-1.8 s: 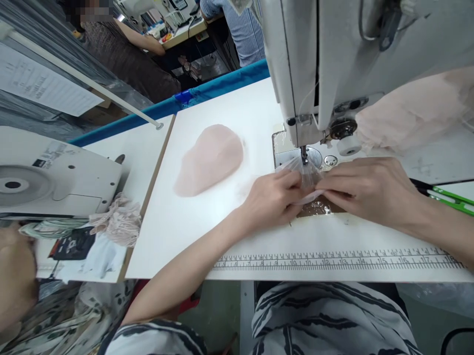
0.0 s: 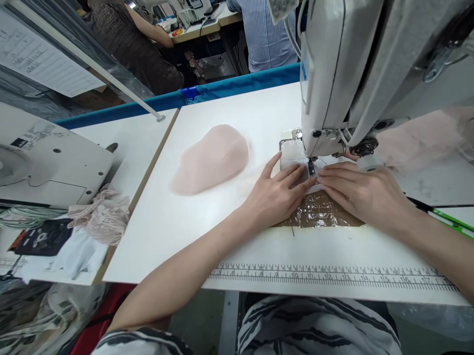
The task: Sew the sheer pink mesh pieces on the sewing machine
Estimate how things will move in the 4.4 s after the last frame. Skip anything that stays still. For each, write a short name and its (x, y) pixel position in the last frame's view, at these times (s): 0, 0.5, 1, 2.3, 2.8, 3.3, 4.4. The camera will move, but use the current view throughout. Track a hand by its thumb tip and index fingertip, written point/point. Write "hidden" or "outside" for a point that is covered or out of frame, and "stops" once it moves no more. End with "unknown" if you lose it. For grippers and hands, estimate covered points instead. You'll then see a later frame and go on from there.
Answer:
sheer pink mesh piece: (307, 174) (307, 181) (307, 179) (305, 182) (304, 199) (314, 194) (317, 192)
left hand: (303, 194)/(317, 181) (307, 209)/(316, 193) (306, 204)/(314, 188) (315, 214)/(301, 176) (293, 186)/(307, 180) (298, 195)/(315, 187) (296, 197)/(314, 183)
right hand: (329, 184)/(318, 185) (328, 197)/(317, 195) (327, 193)/(319, 190) (340, 182)/(319, 174) (337, 198)/(310, 195) (323, 186)/(319, 165) (327, 184)/(319, 169)

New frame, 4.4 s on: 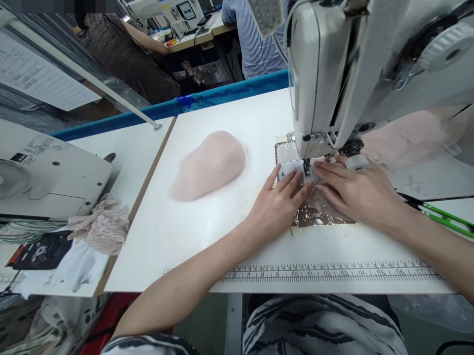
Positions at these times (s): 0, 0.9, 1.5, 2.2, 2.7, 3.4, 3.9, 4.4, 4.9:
sheer pink mesh piece: (313, 191) (309, 189) (308, 183) (309, 180) (307, 171) (310, 173) (283, 217) (271, 298) (231, 308)
left hand: (293, 197)/(310, 183) (295, 199)/(306, 183) (294, 195)/(305, 178) (298, 194)/(306, 177) (298, 185)/(302, 166) (299, 184)/(304, 170) (291, 217)/(265, 220) (278, 282)/(287, 224) (229, 263)/(236, 210)
right hand: (322, 183)/(314, 169) (323, 197)/(315, 201) (323, 191)/(316, 195) (317, 196)/(313, 190) (316, 189)/(310, 182) (335, 179)/(325, 183) (312, 212)/(311, 214) (280, 263)/(276, 256) (231, 261)/(213, 250)

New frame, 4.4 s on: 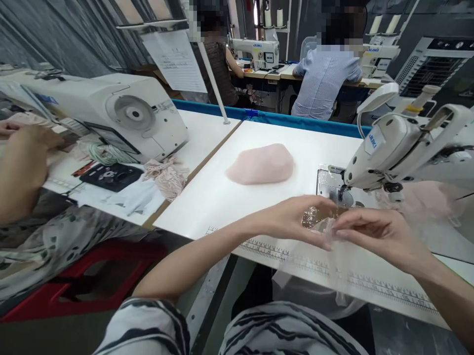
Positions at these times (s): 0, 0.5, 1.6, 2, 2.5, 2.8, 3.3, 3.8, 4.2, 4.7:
sheer pink mesh piece: (320, 258) (286, 258) (262, 159) (263, 162) (264, 164) (265, 166) (264, 165) (271, 162) stops
sheer pink mesh piece: hidden hidden hidden hidden hidden hidden hidden hidden (405, 198) (453, 232)
left hand: (329, 247)/(341, 214) (294, 226)/(302, 196) (250, 131)/(255, 143) (254, 145)/(252, 146) (248, 151)/(251, 145) (244, 152)/(250, 145) (248, 150)/(253, 150) (313, 203)/(316, 208) (417, 239)/(408, 236) (410, 220)/(414, 202)
right hand: (339, 232)/(332, 230) (303, 221)/(289, 212) (289, 149)/(278, 131) (276, 139)/(278, 137) (290, 161)/(288, 152) (300, 182)/(291, 186) (285, 163)/(288, 154) (406, 217)/(386, 210) (413, 195)/(417, 188) (433, 253)/(437, 265)

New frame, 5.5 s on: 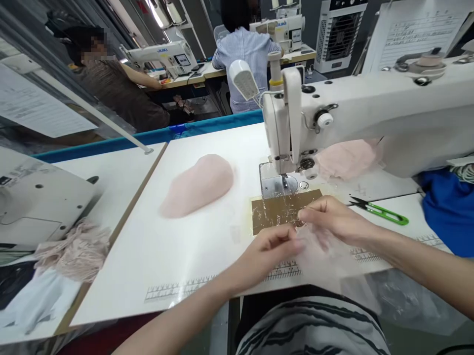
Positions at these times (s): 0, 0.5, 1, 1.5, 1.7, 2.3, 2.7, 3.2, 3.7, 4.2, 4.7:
sheer pink mesh piece: (320, 256) (295, 243) (289, 228) (285, 229) (284, 230) (285, 231) (286, 233) (287, 233) (285, 231) (285, 241) (289, 232)
left hand: (307, 241)/(293, 257) (297, 229)/(285, 211) (292, 211)/(280, 211) (281, 209)/(285, 211) (281, 210)/(284, 213) (283, 210)/(288, 212) (283, 209)/(287, 213) (283, 209)/(287, 213) (287, 209)/(281, 212) (289, 216)/(292, 213) (287, 210)/(283, 196)
right hand: (293, 219)/(324, 234) (280, 224)/(289, 225) (291, 206)/(291, 210) (290, 207)/(290, 208) (289, 208)/(291, 209) (290, 207)/(289, 208) (290, 208)/(289, 209) (290, 209)/(289, 208) (291, 208)/(289, 214) (305, 226)/(295, 229) (292, 201)/(291, 205)

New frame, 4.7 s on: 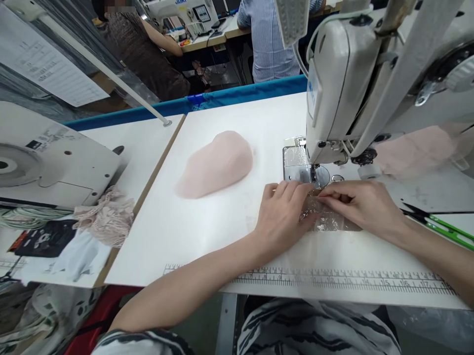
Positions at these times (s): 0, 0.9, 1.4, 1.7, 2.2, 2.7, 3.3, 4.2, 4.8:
sheer pink mesh piece: (315, 235) (321, 226) (322, 215) (323, 214) (323, 213) (324, 207) (324, 207) (320, 199) (314, 196)
left hand: (314, 209)/(312, 191) (314, 209)/(321, 197) (313, 204)/(320, 190) (315, 203)/(319, 190) (316, 203)/(320, 188) (317, 201)/(318, 186) (311, 210)/(305, 217) (321, 204)/(302, 217) (311, 227)/(320, 210)
right hand: (322, 198)/(320, 202) (338, 196)/(322, 187) (336, 193)/(323, 184) (335, 194)/(324, 182) (337, 192)/(326, 181) (337, 188)/(328, 178) (342, 211)/(339, 216) (334, 199)/(325, 199) (342, 210)/(325, 219)

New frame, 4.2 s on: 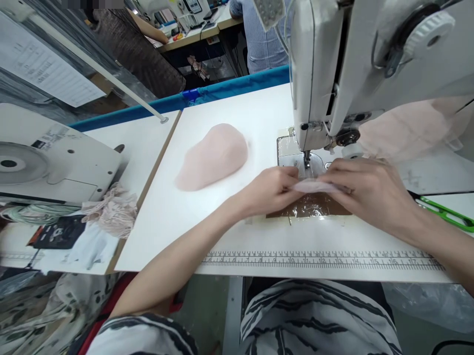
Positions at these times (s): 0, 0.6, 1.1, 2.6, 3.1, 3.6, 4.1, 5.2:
sheer pink mesh piece: (311, 185) (306, 183) (307, 181) (313, 168) (306, 174) (304, 173) (302, 166) (301, 163)
left hand: (311, 189)/(294, 203) (303, 213)/(311, 196) (300, 201)/(311, 187) (302, 168)/(297, 184) (304, 193)/(310, 188) (300, 192)/(311, 182) (298, 182)/(309, 179) (300, 176)/(308, 173)
right hand: (323, 184)/(316, 185) (331, 194)/(316, 205) (331, 186)/(316, 195) (322, 162)/(320, 166) (322, 185)/(317, 192) (323, 182)/(314, 190) (322, 176)/(312, 178) (321, 172)/(312, 177)

